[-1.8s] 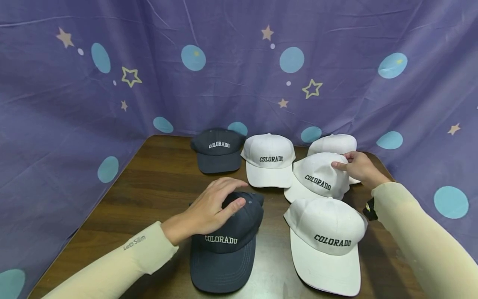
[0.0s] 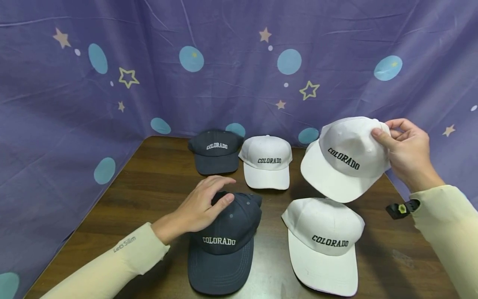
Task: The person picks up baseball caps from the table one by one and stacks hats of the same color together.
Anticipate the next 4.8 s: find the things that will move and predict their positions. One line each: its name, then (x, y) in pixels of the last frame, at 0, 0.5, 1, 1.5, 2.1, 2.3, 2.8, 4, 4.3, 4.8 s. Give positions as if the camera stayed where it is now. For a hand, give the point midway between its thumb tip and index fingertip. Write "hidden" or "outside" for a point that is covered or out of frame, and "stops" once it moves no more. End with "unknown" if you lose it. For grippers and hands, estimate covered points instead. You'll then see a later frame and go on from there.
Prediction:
white Colorado baseball cap: (346, 159) (342, 174) (342, 190) (341, 205) (341, 215) (342, 218) (340, 225) (331, 247) (328, 244) (324, 240)
right hand: (371, 131) (367, 143) (364, 157) (361, 171) (363, 181) (364, 183) (365, 190) (342, 212) (337, 209) (333, 203)

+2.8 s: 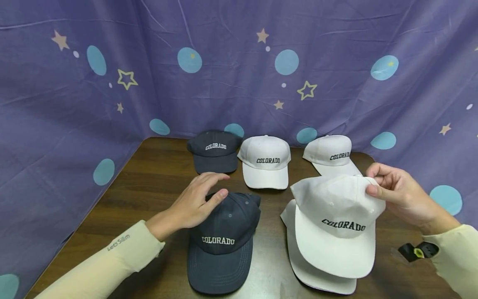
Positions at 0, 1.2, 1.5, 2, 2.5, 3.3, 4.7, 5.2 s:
white Colorado baseball cap: (338, 223) (329, 245) (326, 243) (323, 239) stops
right hand: (362, 188) (340, 210) (335, 207) (331, 202) (332, 201) (345, 195) stops

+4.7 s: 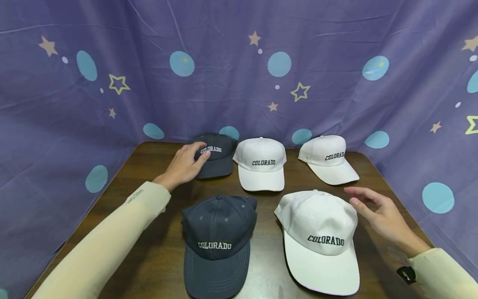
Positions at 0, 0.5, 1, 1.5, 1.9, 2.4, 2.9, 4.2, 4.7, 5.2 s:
left hand: (203, 148) (205, 147) (205, 144) (206, 143) (206, 138) (205, 142) (201, 147) (213, 143) (216, 128) (213, 114)

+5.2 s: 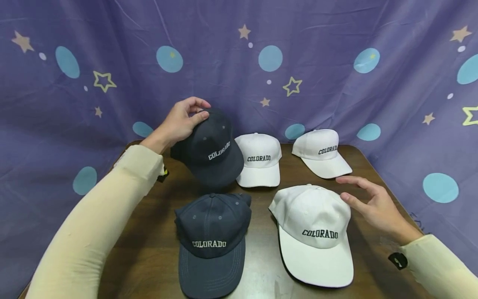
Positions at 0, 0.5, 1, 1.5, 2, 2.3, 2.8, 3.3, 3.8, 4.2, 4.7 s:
navy Colorado baseball cap: (211, 149) (218, 148) (221, 169) (218, 197) (211, 214) (211, 223) (210, 234) (212, 240) (213, 239) (214, 241) (214, 244)
left hand: (204, 110) (206, 100) (218, 115) (225, 139) (222, 158) (221, 168) (220, 179) (217, 188) (214, 193) (215, 197) (218, 195)

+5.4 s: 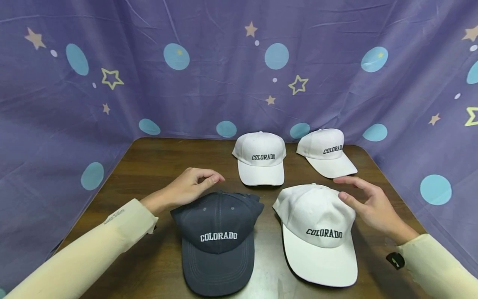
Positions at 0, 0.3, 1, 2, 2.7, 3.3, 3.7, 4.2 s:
white Colorado baseball cap: (326, 153) (326, 153) (326, 153) (326, 153) (326, 153) (324, 154) (331, 164) (336, 170)
left hand: (216, 180) (210, 177) (201, 180) (206, 181) (214, 183) stops
right hand: (332, 188) (333, 181) (334, 160) (323, 145) (319, 140) (321, 141) (324, 147) (329, 151)

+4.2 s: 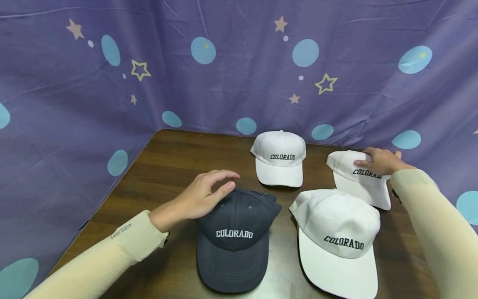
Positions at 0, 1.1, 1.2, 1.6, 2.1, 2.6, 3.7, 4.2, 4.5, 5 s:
white Colorado baseball cap: (361, 177) (376, 170) (379, 167) (386, 162) (384, 165) (374, 180) (356, 214) (348, 229) (343, 245) (341, 247)
right hand: (353, 156) (380, 147) (383, 144) (395, 137) (394, 137) (377, 152) (361, 191) (345, 202) (331, 215) (327, 216)

